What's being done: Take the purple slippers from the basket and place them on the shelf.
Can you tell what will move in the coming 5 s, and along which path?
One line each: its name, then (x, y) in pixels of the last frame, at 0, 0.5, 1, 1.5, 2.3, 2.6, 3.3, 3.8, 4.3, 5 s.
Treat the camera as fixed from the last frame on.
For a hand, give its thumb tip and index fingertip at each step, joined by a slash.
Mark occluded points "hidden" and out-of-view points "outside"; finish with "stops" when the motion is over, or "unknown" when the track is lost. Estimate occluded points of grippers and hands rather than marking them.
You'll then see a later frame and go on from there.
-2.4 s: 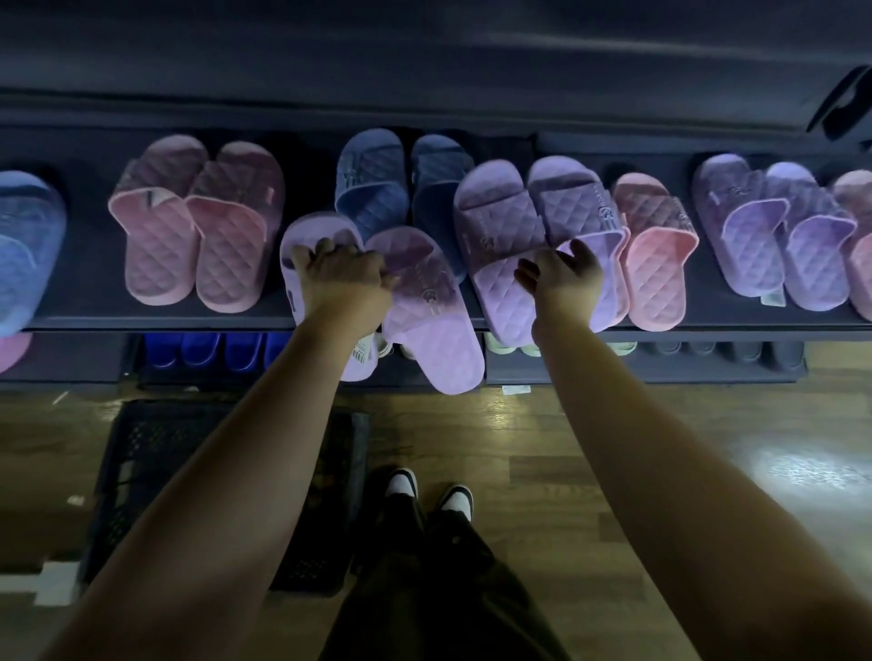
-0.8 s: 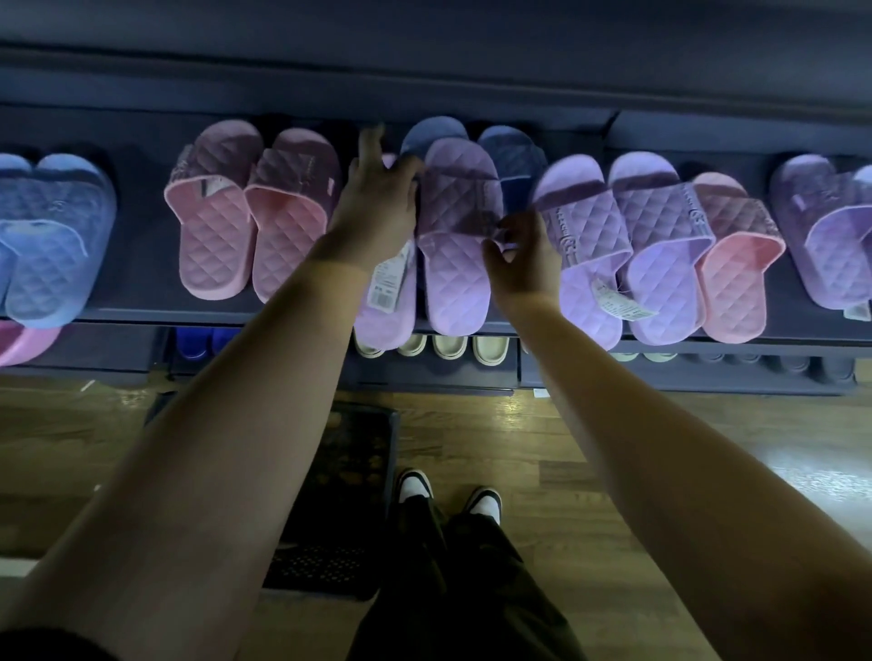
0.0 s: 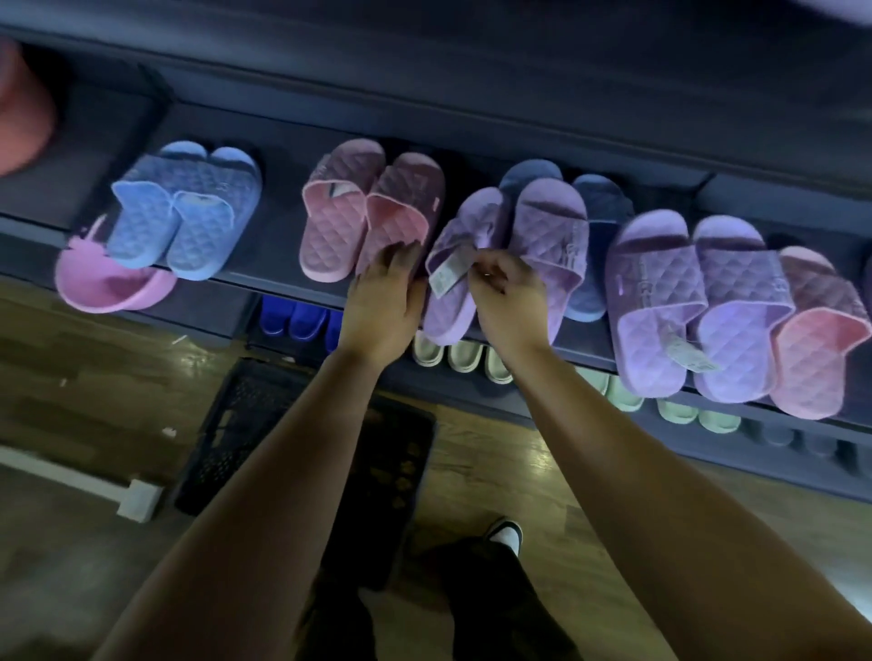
purple slipper with barcode tag: (461, 266) (461, 266) (461, 266) (461, 266) (461, 266) (461, 266) (461, 266) (463, 260) (417, 228) (400, 223)
purple quilted slipper: (549, 252) (549, 252) (549, 252) (549, 252) (549, 252) (549, 252) (549, 252) (547, 262) (511, 228) (468, 238)
pair of light blue slippers: (184, 209) (184, 209) (201, 207) (201, 177) (188, 177) stops
pair of pink quilted slippers: (368, 215) (368, 215) (368, 215) (368, 215) (372, 211) (325, 201) (310, 203) stops
left hand: (419, 275)/(418, 245) (228, 251)/(222, 223) (155, 260)/(136, 213) (157, 219)/(142, 184) (342, 269)/(328, 224) (295, 259)/(281, 229) (353, 261)/(351, 230) (482, 305)/(441, 264) (434, 268)/(389, 240) (421, 257)/(368, 229)
right hand: (478, 274)/(466, 262) (282, 263)/(285, 247) (158, 274)/(196, 237) (172, 232)/(199, 203) (341, 259)/(378, 245) (304, 249)/(331, 228) (416, 269)/(418, 254) (511, 323)/(561, 299) (466, 269)/(499, 267) (437, 274)/(487, 255)

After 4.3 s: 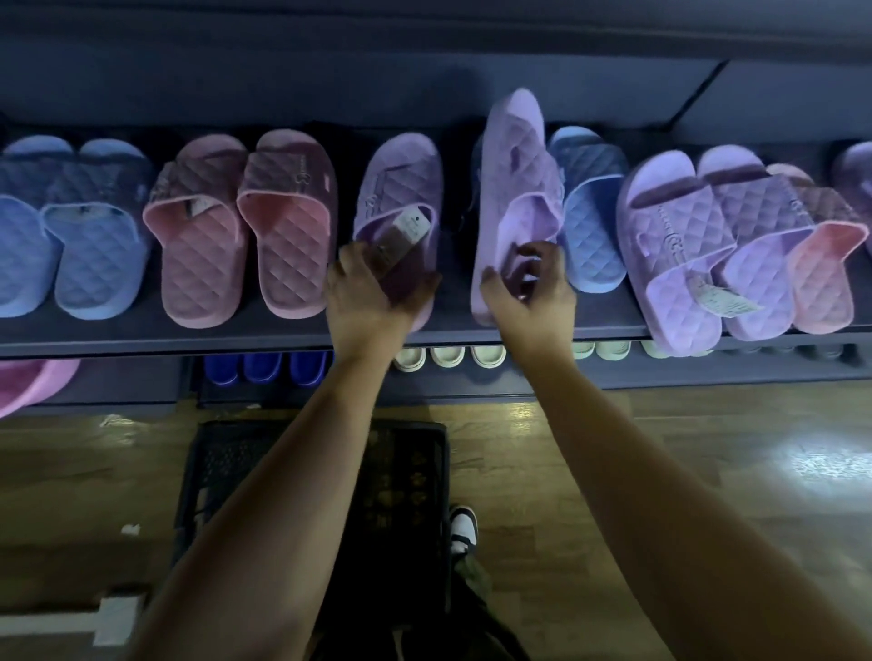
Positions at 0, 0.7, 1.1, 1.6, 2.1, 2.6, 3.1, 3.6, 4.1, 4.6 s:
purple slipper with barcode tag: (398, 229) (370, 227) stops
purple quilted slipper: (518, 207) (454, 228) stops
large lavender slipper: (673, 252) (673, 252) (673, 252) (673, 252) (673, 252) (673, 252) (673, 251) (746, 223) (798, 216) (801, 213)
large lavender slipper with tag: (752, 241) (752, 241) (752, 241) (752, 241) (752, 241) (752, 241) (756, 234) (836, 221) outside outside
left hand: (438, 274)/(368, 252) (411, 263)/(334, 244) (401, 277)/(365, 240) (399, 283)/(368, 245) (531, 338)/(509, 290) (716, 308)/(679, 265) (705, 290)/(660, 238) (752, 287)/(730, 208) (791, 260)/(778, 181) (578, 264)/(543, 222)
right hand: (486, 269)/(515, 256) (434, 278)/(483, 242) (422, 288)/(463, 241) (432, 287)/(458, 244) (573, 330)/(571, 310) (781, 304)/(756, 290) (743, 263)/(738, 262) (828, 221)/(816, 230) (853, 223)/(852, 217) (635, 276)/(624, 244)

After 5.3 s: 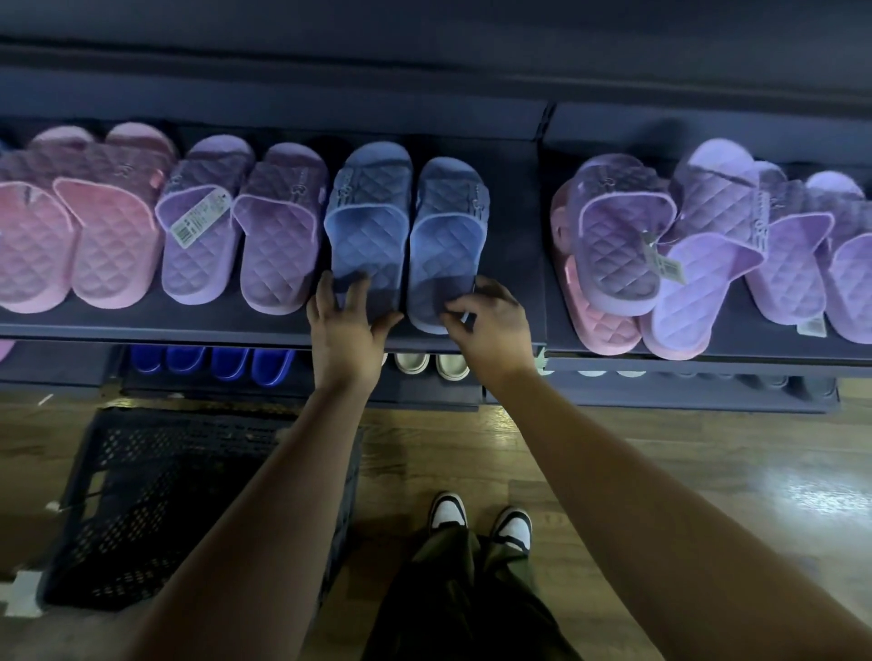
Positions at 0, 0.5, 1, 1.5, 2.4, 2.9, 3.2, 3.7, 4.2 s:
pair of blue quilted slippers: (407, 238) (421, 251) stops
large lavender slipper: (620, 234) (620, 234) (626, 237) (624, 237) (624, 238) (462, 219) (450, 226) stops
large lavender slipper with tag: (708, 248) (708, 248) (719, 243) (707, 241) (706, 238) (544, 197) (529, 227) (519, 233) (519, 233)
left hand: (395, 311)/(365, 274) (508, 284)/(485, 258) (668, 277)/(610, 231) (655, 314)/(597, 248) (655, 320)/(582, 246) (510, 291)/(429, 233) (491, 297)/(424, 243) (600, 292)/(568, 256) (839, 311)/(799, 274)
right hand: (442, 311)/(444, 306) (601, 267)/(591, 252) (692, 286)/(694, 267) (658, 246)/(675, 251) (674, 225)/(686, 253) (518, 200)/(530, 226) (490, 225)/(505, 248) (653, 252)/(637, 237) (853, 308)/(841, 293)

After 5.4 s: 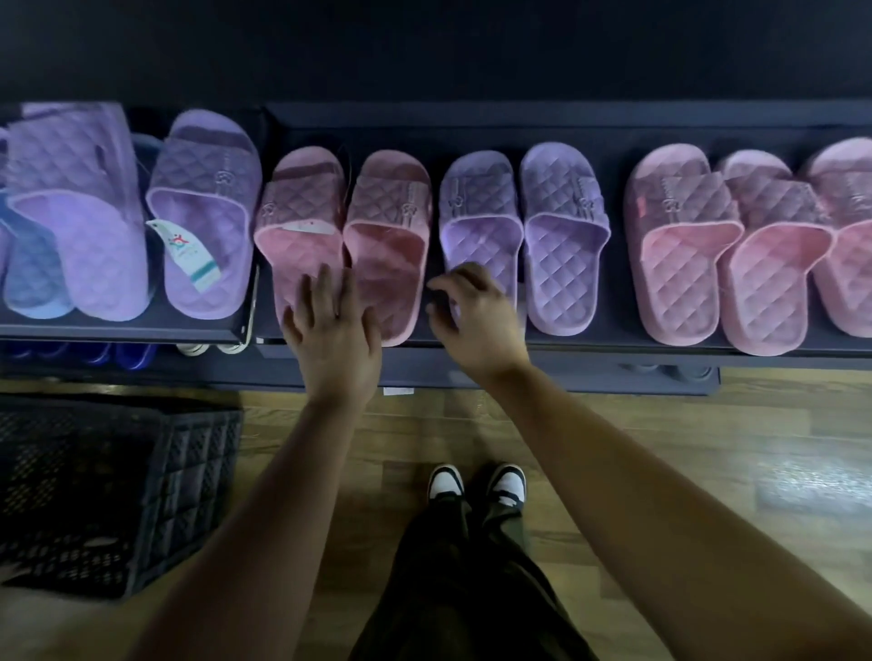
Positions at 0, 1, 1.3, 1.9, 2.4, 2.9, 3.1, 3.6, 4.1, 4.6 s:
pair of small purple slippers: (522, 237) (521, 235) (513, 231) (499, 240) stops
pair of light pink slippers: (722, 248) (722, 248) (722, 248) (713, 246) (707, 237) (695, 229) (704, 244) stops
pair of small pink slippers with tag: (845, 234) (845, 234) (845, 234) (845, 234) (845, 234) (845, 234) (845, 234) (865, 239) (818, 231) (858, 236)
left hand: (369, 311)/(349, 277) (498, 313)/(473, 265) (492, 319)/(470, 271) (687, 325)/(657, 267) (701, 320)/(660, 262) (704, 285)/(652, 247) (809, 296)/(771, 242) outside (845, 320)/(822, 270) outside/(862, 262)
right hand: (435, 309)/(438, 293) (532, 293)/(552, 265) (522, 303)/(555, 261) (727, 305)/(748, 279) (723, 313)/(742, 278) (755, 283)/(758, 249) outside outside outside outside

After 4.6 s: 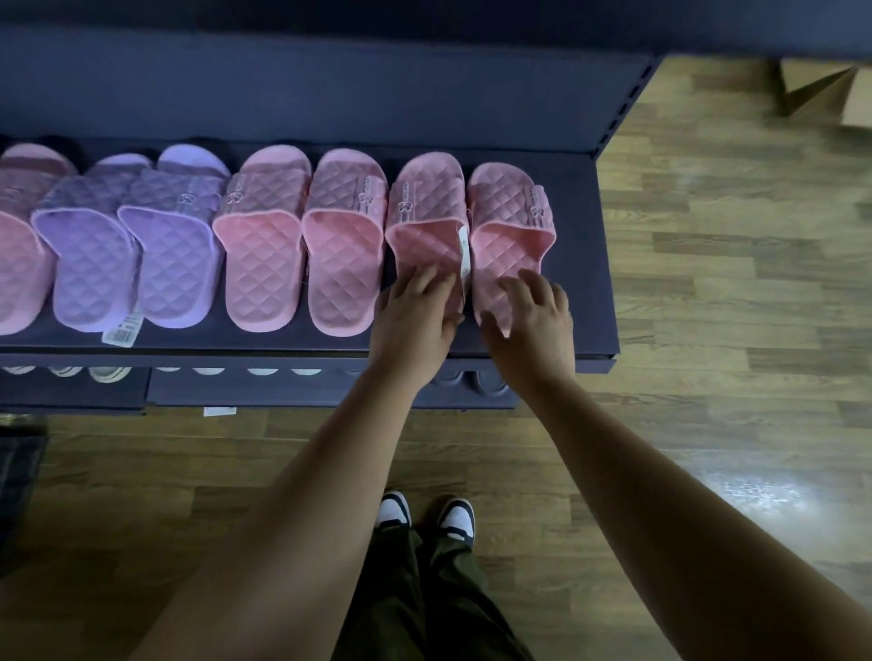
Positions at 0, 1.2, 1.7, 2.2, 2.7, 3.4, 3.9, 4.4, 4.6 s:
pair of small pink slippers with tag: (469, 245) (474, 266) stops

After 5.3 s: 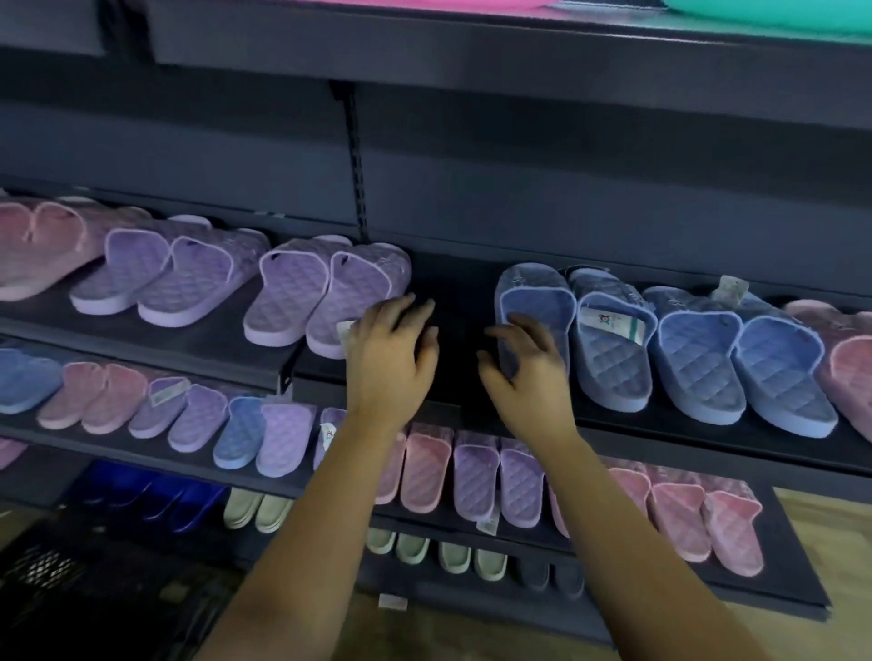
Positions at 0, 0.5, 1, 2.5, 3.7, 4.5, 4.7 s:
pair of purple slippers with hanging tag: (327, 292) (337, 293) (369, 298) (407, 307) stops
pair of purple quilted slippers: (169, 268) (169, 268) (169, 268) (206, 270) (278, 291) stops
pair of large pink slippers: (52, 243) (52, 243) (52, 243) (52, 243) (52, 243) (87, 254) (134, 260)
left hand: (427, 330)/(426, 306) (303, 336)/(283, 301) (334, 341)/(321, 327) (151, 311)/(152, 298) outside/(0, 261) outside (43, 303)/(39, 286)
right hand: (483, 359)/(489, 336) (302, 352)/(338, 326) (359, 355)/(379, 340) (158, 316)/(194, 303) (43, 302)/(74, 284) (7, 298)/(43, 278) (63, 311)/(92, 295)

